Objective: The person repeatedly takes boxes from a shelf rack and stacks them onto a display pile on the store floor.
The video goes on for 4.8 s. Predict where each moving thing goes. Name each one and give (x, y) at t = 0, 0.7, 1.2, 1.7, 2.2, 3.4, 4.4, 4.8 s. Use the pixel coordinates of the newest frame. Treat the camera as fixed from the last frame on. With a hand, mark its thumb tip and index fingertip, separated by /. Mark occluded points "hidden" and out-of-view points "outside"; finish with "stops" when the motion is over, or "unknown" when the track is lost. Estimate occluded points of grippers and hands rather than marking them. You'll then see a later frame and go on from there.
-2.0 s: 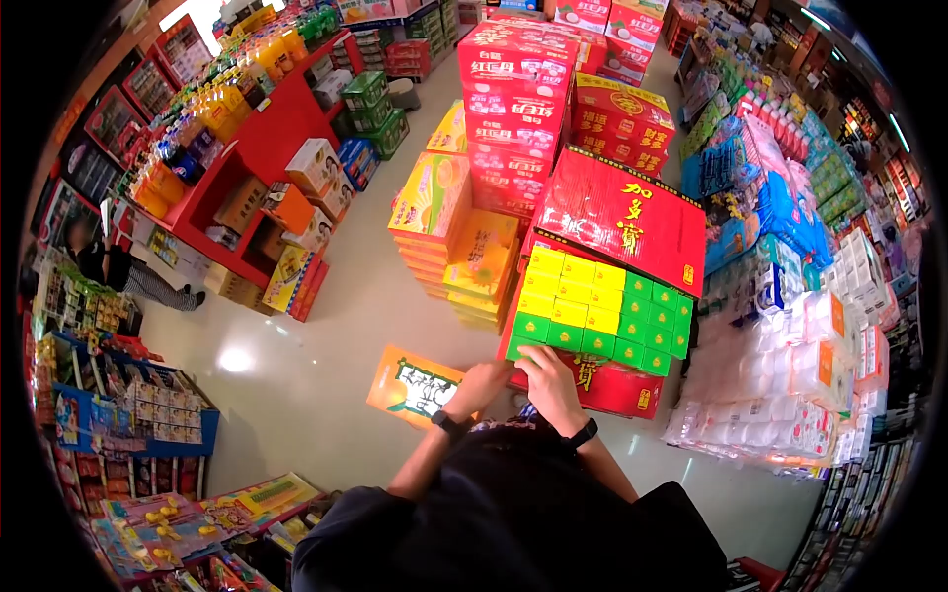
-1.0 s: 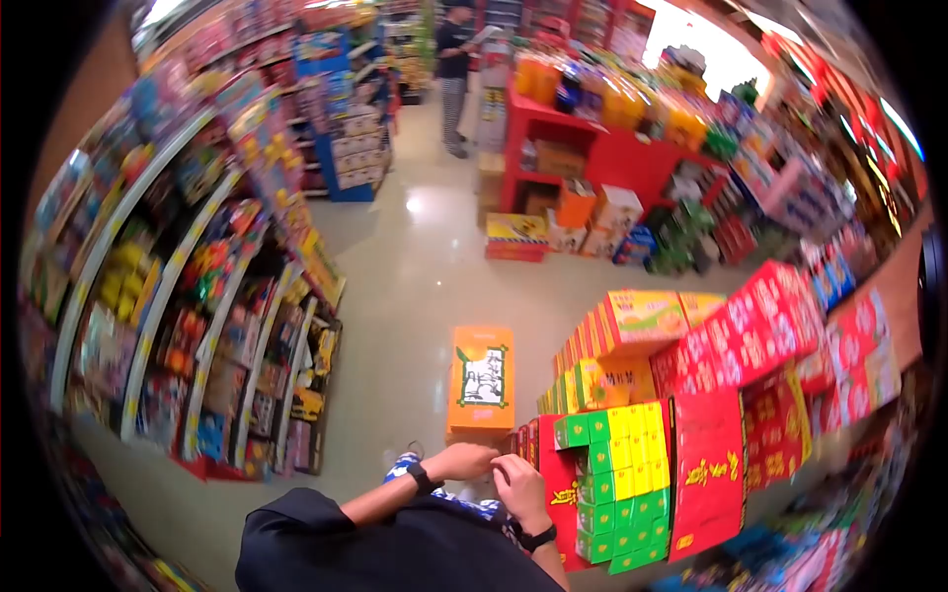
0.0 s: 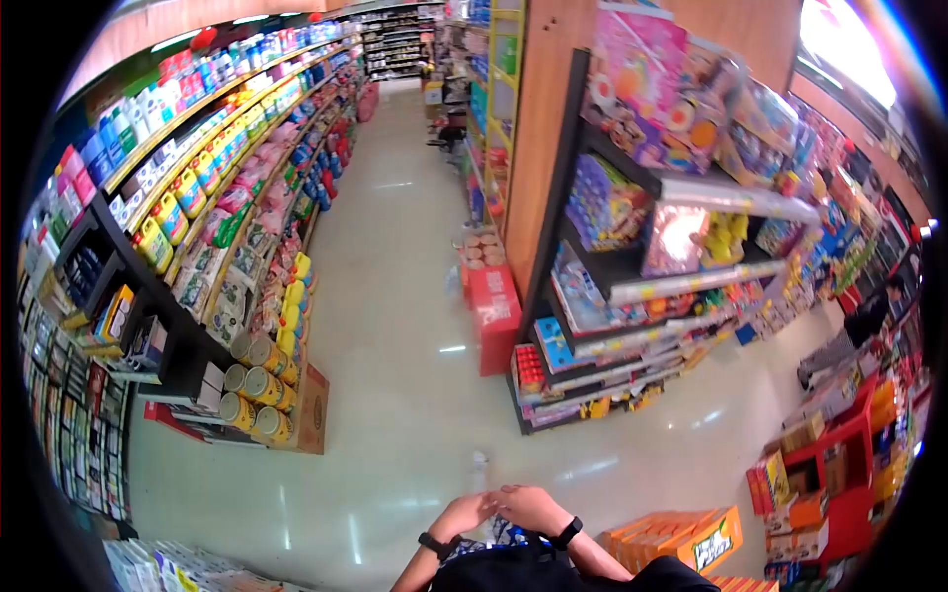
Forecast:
small green box: hidden hidden (535, 69) (535, 69) (535, 69) (530, 67) (434, 157) (406, 215)
left hand: (498, 508)/(495, 499) (392, 336)/(394, 336) (400, 243)/(404, 242) (408, 191)/(413, 193) (445, 123)/(453, 122) (521, 71)/(527, 60) (435, 158)/(452, 156) (409, 212)/(423, 219)
right hand: (496, 508)/(491, 501) (394, 317)/(391, 311) (436, 221)/(437, 219) (434, 183)/(437, 183) (469, 114)/(471, 111) (524, 72)/(529, 56) (426, 152)/(438, 151) (399, 209)/(402, 217)

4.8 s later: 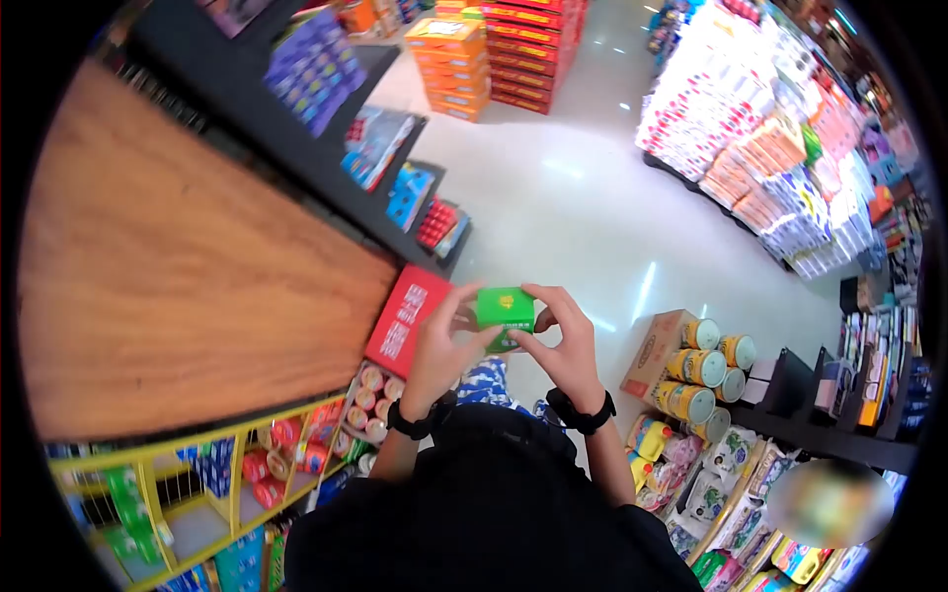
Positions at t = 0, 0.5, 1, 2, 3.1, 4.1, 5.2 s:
small green box: (505, 315) (610, 146) (628, 67) outside outside stops
left hand: (494, 329)/(483, 284) (605, 161)/(589, 135) (639, 76)/(616, 63) outside/(529, 2) outside outside (516, 7)/(511, 13)
right hand: (512, 336)/(523, 290) (619, 162)/(636, 141) (620, 86)/(633, 59) outside outside outside outside

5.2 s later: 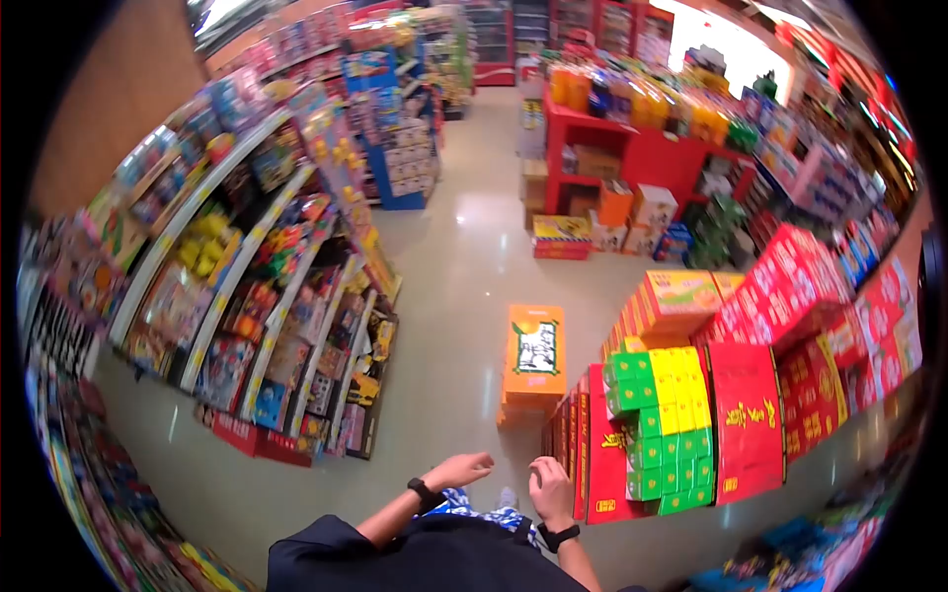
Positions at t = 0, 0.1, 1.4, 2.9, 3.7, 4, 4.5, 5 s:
small green box: hidden hidden (82, 278) (82, 278) (82, 278) (83, 276) (89, 348) (99, 418)
left hand: (489, 472)/(490, 464) (473, 480)/(475, 472) (211, 533)/(212, 529) (96, 390)/(97, 383) (81, 297)/(79, 283) (82, 289)/(84, 275) (91, 361)/(92, 348) (103, 422)/(100, 416)
right hand: (535, 475)/(533, 468) (517, 480)/(514, 473) (198, 522)/(198, 522) (98, 348)/(98, 346) (87, 293)/(83, 282) (83, 294)/(79, 280) (95, 358)/(90, 350) (107, 429)/(103, 426)

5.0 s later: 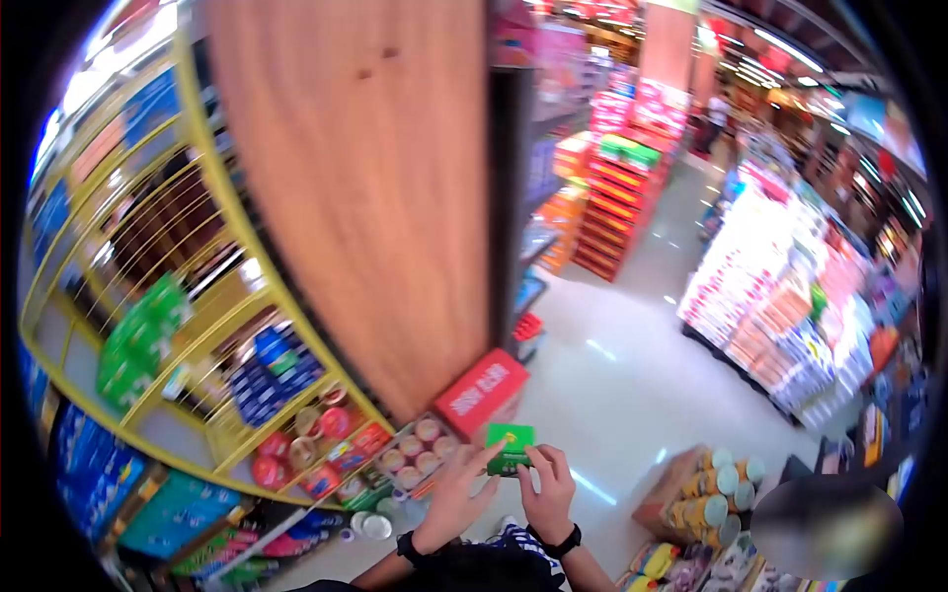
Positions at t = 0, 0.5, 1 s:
small green box: (510, 448) (659, 377) (676, 284)
left hand: (496, 484)/(503, 445) (637, 393)/(649, 368) (663, 298)/(669, 285)
right hand: (517, 471)/(526, 450) (649, 406)/(665, 390) (672, 310)/(679, 295)

